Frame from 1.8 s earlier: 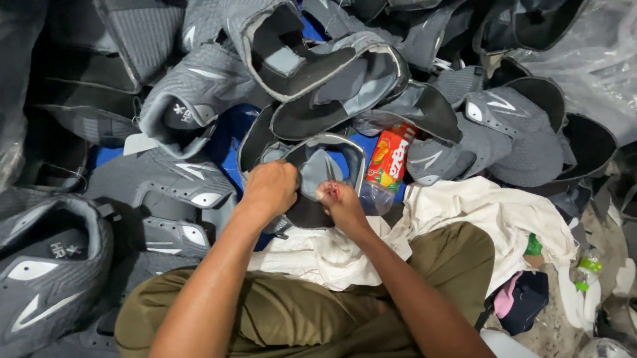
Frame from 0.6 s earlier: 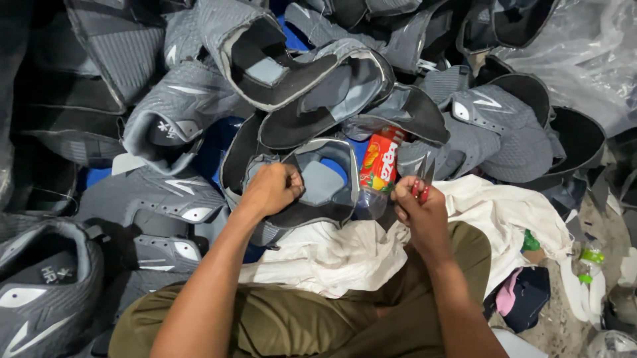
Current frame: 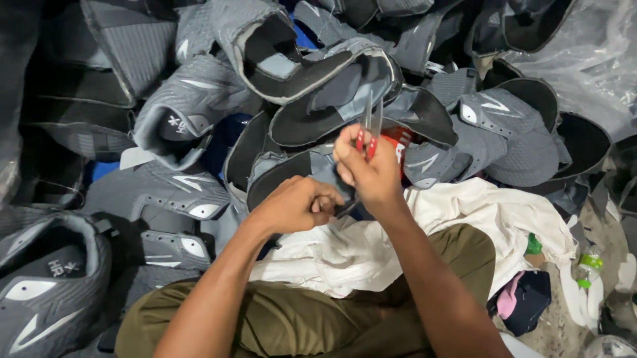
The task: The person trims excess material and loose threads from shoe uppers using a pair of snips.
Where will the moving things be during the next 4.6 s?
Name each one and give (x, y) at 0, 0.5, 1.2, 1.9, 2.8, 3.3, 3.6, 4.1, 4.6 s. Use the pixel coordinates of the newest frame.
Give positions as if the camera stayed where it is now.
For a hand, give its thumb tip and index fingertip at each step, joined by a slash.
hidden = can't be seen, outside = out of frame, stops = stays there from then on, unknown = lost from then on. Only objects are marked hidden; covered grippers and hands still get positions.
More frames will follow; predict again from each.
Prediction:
red-handled thread snips: (369, 131) (378, 144) (344, 214) (342, 187) (317, 208) (317, 211) (314, 210) (330, 203) (338, 190)
grey shoe upper with black lining: (302, 179) (305, 177) (308, 180) (305, 194) (311, 190) (311, 187) (315, 188) (308, 190) (310, 187)
left hand: (328, 217)/(339, 204) (326, 195)/(317, 194) (329, 196)/(324, 193) (282, 170)/(276, 161) (303, 186)/(296, 187) (304, 186)/(297, 186) (309, 186)/(304, 186) (302, 186)/(293, 180) (298, 180)/(289, 179)
right hand: (339, 145)/(340, 151) (372, 151)/(369, 156) (336, 217)/(353, 222) (340, 196)/(338, 198) (312, 211)/(327, 217) (311, 212)/(321, 226) (310, 212)/(320, 227) (329, 207)/(326, 218) (332, 195)/(334, 194)

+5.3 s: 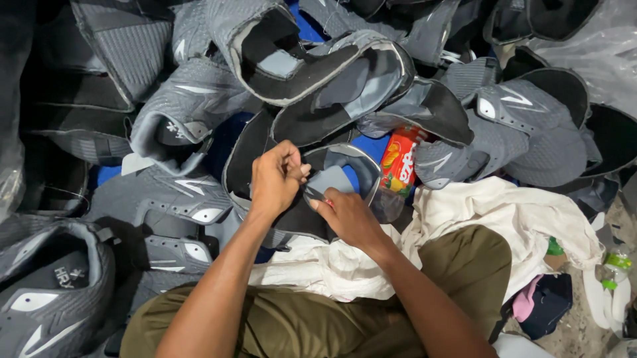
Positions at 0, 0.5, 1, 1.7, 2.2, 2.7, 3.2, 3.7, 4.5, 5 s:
red-handled thread snips: (320, 198) (320, 199) (377, 209) (415, 223) (398, 215) (389, 209) (385, 215) (352, 254) (397, 224) (380, 212)
grey shoe upper with black lining: (320, 191) (320, 193) (325, 204) (346, 230) (352, 241) (350, 246) (345, 255) (354, 265) (355, 255) (354, 249)
left hand: (305, 165)/(295, 168) (308, 166)/(296, 170) (292, 159)/(270, 165) (324, 231)/(329, 207) (345, 234)/(335, 220) (324, 217)/(312, 222) (294, 216)/(305, 218) (301, 237)/(306, 232) (250, 234)/(261, 241) (325, 230)/(306, 210)
right hand: (314, 203)/(330, 208) (314, 201)/(325, 208) (355, 217)/(381, 217) (398, 228)/(414, 215) (383, 224)/(385, 207) (379, 218)/(379, 203) (373, 227)/(381, 216) (348, 261)/(360, 246) (384, 234)/(395, 224) (371, 222)/(382, 223)

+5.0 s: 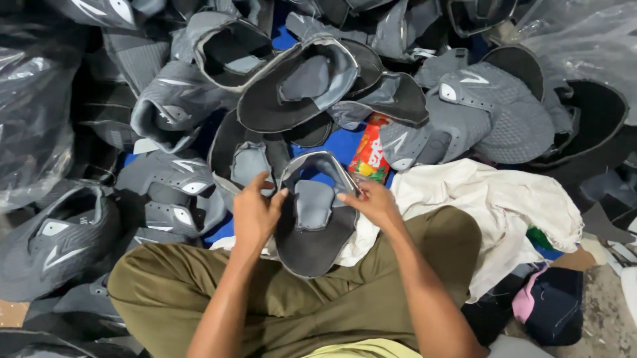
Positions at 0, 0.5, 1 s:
red-handled thread snips: (355, 188) (369, 181) (358, 194)
grey shoe upper with black lining: (315, 213) (319, 208) (331, 236)
left hand: (282, 191)/(267, 175) (274, 188)/(271, 185) (295, 200)/(288, 180)
right hand: (344, 196)/(361, 199) (355, 186)/(354, 177) (344, 197)/(358, 198)

